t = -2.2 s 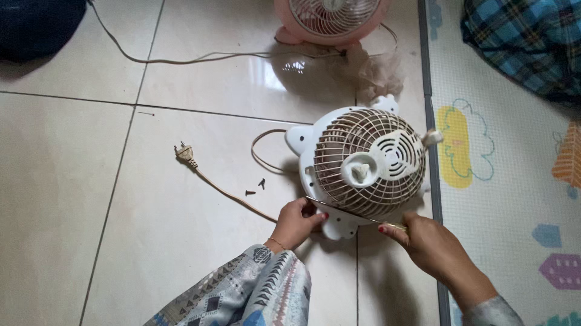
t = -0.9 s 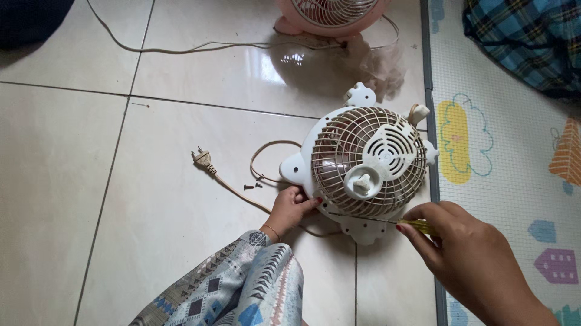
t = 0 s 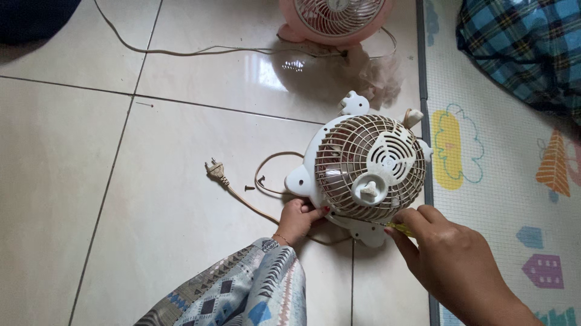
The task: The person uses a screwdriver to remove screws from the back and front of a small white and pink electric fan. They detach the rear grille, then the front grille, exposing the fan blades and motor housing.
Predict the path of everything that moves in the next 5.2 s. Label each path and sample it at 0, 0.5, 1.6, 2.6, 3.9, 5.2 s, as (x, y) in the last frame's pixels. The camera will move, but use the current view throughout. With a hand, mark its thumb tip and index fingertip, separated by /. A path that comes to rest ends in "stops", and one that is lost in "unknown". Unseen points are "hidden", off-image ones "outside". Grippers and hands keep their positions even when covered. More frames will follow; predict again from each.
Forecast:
yellow-handled screwdriver: (390, 225) (391, 225) (377, 219) (389, 221) (387, 217) hidden
left hand: (326, 209)/(322, 204) (330, 208)/(324, 203) (350, 224)/(353, 218) stops
right hand: (390, 236)/(404, 228) (389, 236)/(402, 224) (383, 214)/(386, 227) (393, 241)/(413, 225) (388, 208)/(401, 233) (404, 219)/(404, 203)

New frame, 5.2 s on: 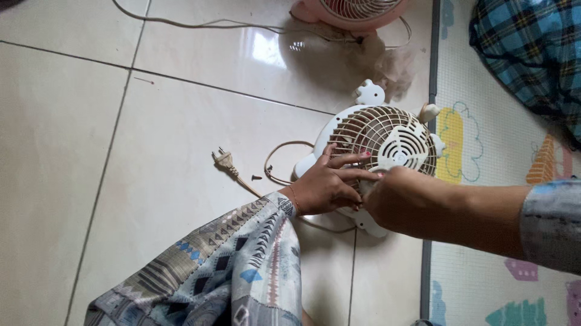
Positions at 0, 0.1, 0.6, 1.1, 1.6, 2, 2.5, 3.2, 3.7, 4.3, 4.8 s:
yellow-handled screwdriver: hidden hidden hidden (387, 193) hidden hidden hidden (405, 189) (369, 173) (367, 178) (362, 177)
left hand: (353, 213)/(355, 207) (355, 213)/(356, 207) (355, 210)/(359, 204) (353, 210)/(357, 204) (348, 209)/(352, 202) (350, 210)/(352, 201) (351, 207)/(357, 196) (320, 194)/(322, 182) (328, 204)/(319, 196) (285, 169)/(281, 165) (284, 163)/(285, 152)
right hand: (405, 212)/(405, 197) (396, 207)/(399, 192) (415, 214)/(417, 195) (397, 202)/(381, 195) (405, 209)/(414, 205) (388, 224)/(383, 211) (377, 210)/(349, 185) (411, 203)/(413, 191) (381, 183)/(379, 189) (377, 188)/(380, 189) (368, 188)/(378, 187)

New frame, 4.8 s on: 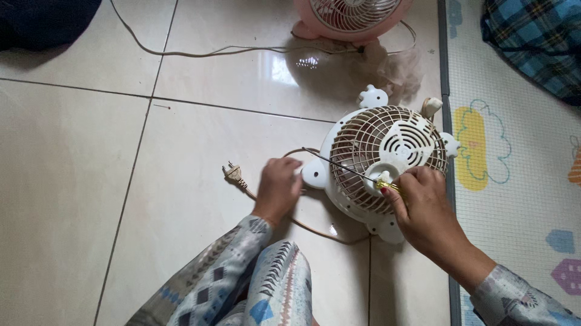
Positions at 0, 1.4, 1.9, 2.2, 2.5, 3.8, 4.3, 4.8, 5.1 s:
white and pink cat-shaped fan: (384, 162) (386, 157) (386, 156) (387, 157) (386, 156) (383, 154) (383, 152) (385, 150) (380, 154)
yellow-handled screwdriver: (379, 183) (432, 245) (422, 241) (420, 239) (368, 226) (409, 214) (420, 247) (423, 221) (420, 241)
left hand: (301, 174)/(301, 164) (348, 221)/(356, 201) (349, 220)/(360, 202) (349, 220)/(360, 202) (360, 226)/(365, 213) (359, 218)/(364, 207) (360, 219)/(366, 205) (361, 216)/(366, 204) (361, 223)/(368, 206)
right hand: (386, 193)/(396, 191) (435, 255)/(450, 268) (422, 247)/(444, 268) (421, 248)/(442, 262) (395, 255)/(409, 257) (417, 221)/(426, 229) (451, 280)/(455, 264) (436, 219)/(448, 239) (450, 255)/(451, 242)

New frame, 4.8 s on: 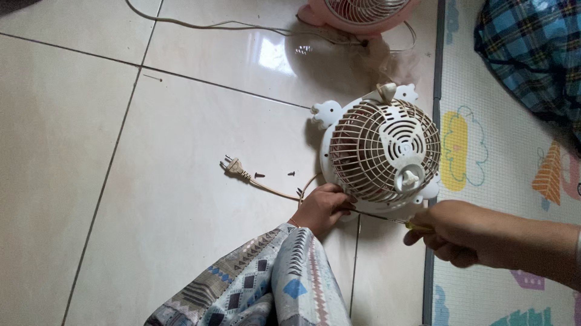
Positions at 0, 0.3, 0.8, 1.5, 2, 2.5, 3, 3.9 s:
yellow-handled screwdriver: (407, 224) (402, 243) (397, 232) (392, 225) (378, 226) (391, 226) (375, 215) (380, 218)
right hand: (419, 223)/(428, 242) (428, 257)/(430, 245) (412, 239)/(424, 253) (401, 241)/(416, 236) (401, 233)/(417, 236) (397, 228)/(408, 247) (399, 238)/(414, 229) (390, 225)/(404, 232)

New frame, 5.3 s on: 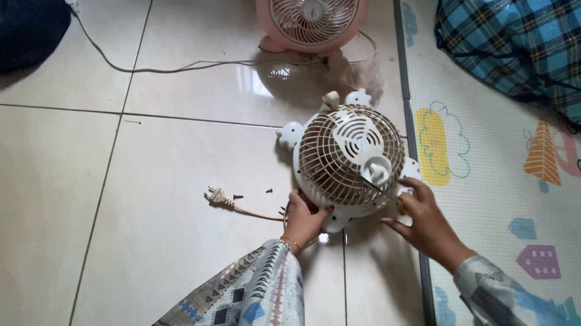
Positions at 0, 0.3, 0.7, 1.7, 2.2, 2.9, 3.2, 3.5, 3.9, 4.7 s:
white and pink cat-shaped fan: (350, 158) (346, 157) (343, 141) (321, 157) (328, 152) (325, 146) (322, 148) (324, 149) stops
yellow-handled screwdriver: (398, 203) (371, 215) (381, 162) (369, 194) (379, 195) (393, 174) (392, 176) (390, 183) (397, 187) (416, 178)
left hand: (329, 210)/(300, 191) (329, 204)/(315, 198) (274, 158)/(268, 162) (282, 170)/(257, 157) (284, 199)/(263, 165) (280, 198)/(258, 171) (262, 191)/(254, 159) (268, 183)/(264, 153) (264, 183)/(269, 151) (291, 189)/(299, 180)
right hand: (383, 224)/(395, 208) (373, 224)/(381, 213) (366, 177)/(379, 169) (343, 220)/(372, 209) (352, 211)/(375, 202) (358, 196)/(382, 192) (357, 200)/(379, 190) (352, 209)/(379, 198) (360, 207)/(381, 200) (402, 178)/(388, 186)

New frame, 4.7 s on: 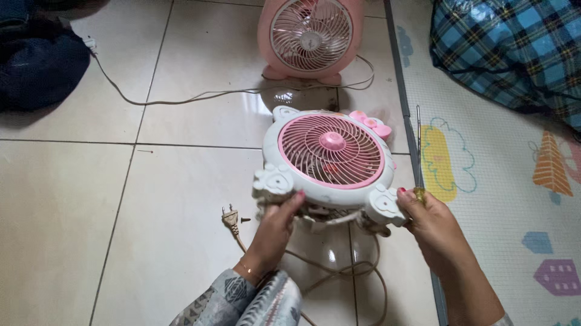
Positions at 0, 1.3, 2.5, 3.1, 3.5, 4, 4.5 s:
white and pink cat-shaped fan: (329, 161) (323, 149) (327, 154) (324, 152) (324, 154) (308, 167) (309, 165)
yellow-handled screwdriver: (419, 190) (436, 204) (384, 203) (366, 241) (363, 241) (400, 194) (389, 205)
left hand: (295, 203)/(304, 194) (286, 160)/(305, 163) (287, 165)/(304, 173) (278, 162)/(294, 168) (275, 161)/(292, 167) (249, 145)/(267, 153) (242, 130)/(276, 144)
right hand: (404, 191)/(392, 198) (393, 202)/(415, 207) (353, 218)/(359, 203) (366, 215)/(348, 211) (364, 214)/(349, 209) (389, 193)/(382, 194) (380, 202)/(364, 201)

